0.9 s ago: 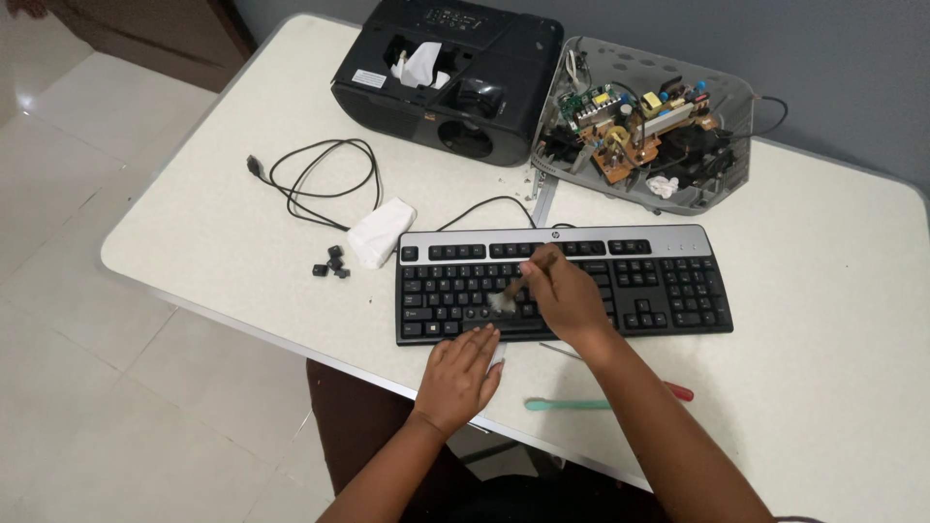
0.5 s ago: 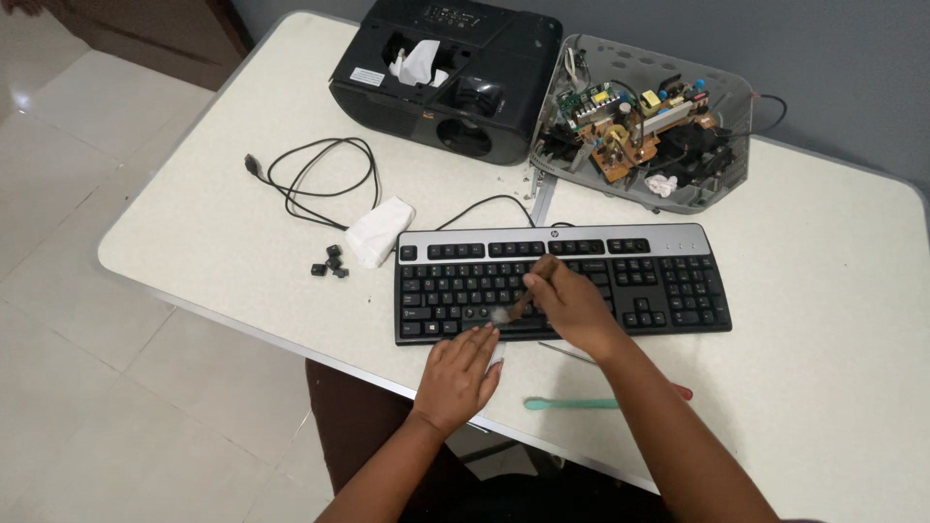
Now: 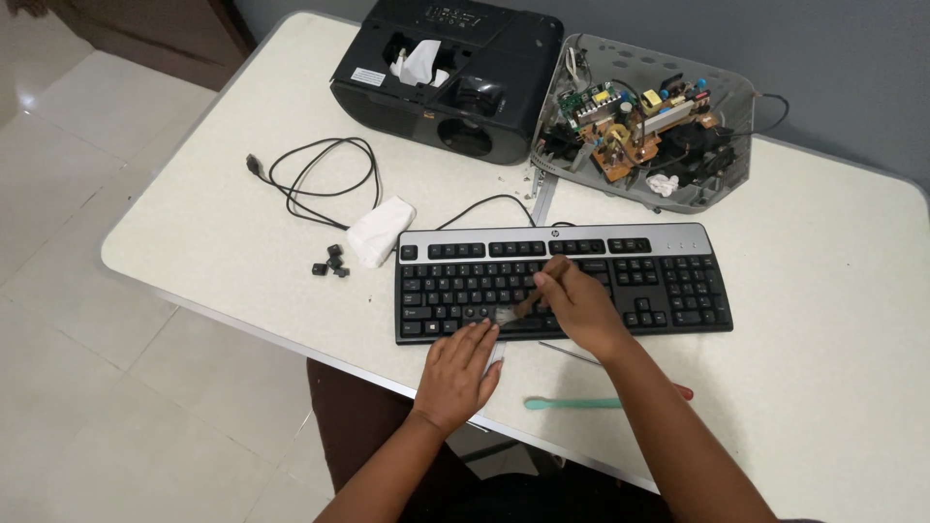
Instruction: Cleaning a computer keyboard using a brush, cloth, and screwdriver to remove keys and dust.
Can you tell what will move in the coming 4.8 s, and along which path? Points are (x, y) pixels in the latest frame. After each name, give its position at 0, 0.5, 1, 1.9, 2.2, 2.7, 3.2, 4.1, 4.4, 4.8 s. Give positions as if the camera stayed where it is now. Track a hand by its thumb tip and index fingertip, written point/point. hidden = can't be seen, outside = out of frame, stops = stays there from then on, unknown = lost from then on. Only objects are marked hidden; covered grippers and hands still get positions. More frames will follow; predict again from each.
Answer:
small wooden-handled brush: (530, 298) (548, 275) (519, 305) (508, 293) (536, 288) (524, 298) (509, 293) (535, 307) (514, 320) (521, 306)
left hand: (500, 360)/(498, 328) (544, 366)/(540, 328) (539, 367)/(536, 335) (537, 363)/(528, 330) (537, 365)/(533, 334) (533, 376)/(535, 365) (498, 363)/(491, 332) stops
right hand: (543, 271)/(539, 287) (571, 256)/(567, 267) (521, 289)/(521, 301) (514, 275)/(516, 287) (548, 271)/(549, 280) (536, 277)/(537, 289) (513, 284)/(512, 292) (555, 297)/(549, 301) (531, 325)/(523, 318) (534, 302)/(527, 304)

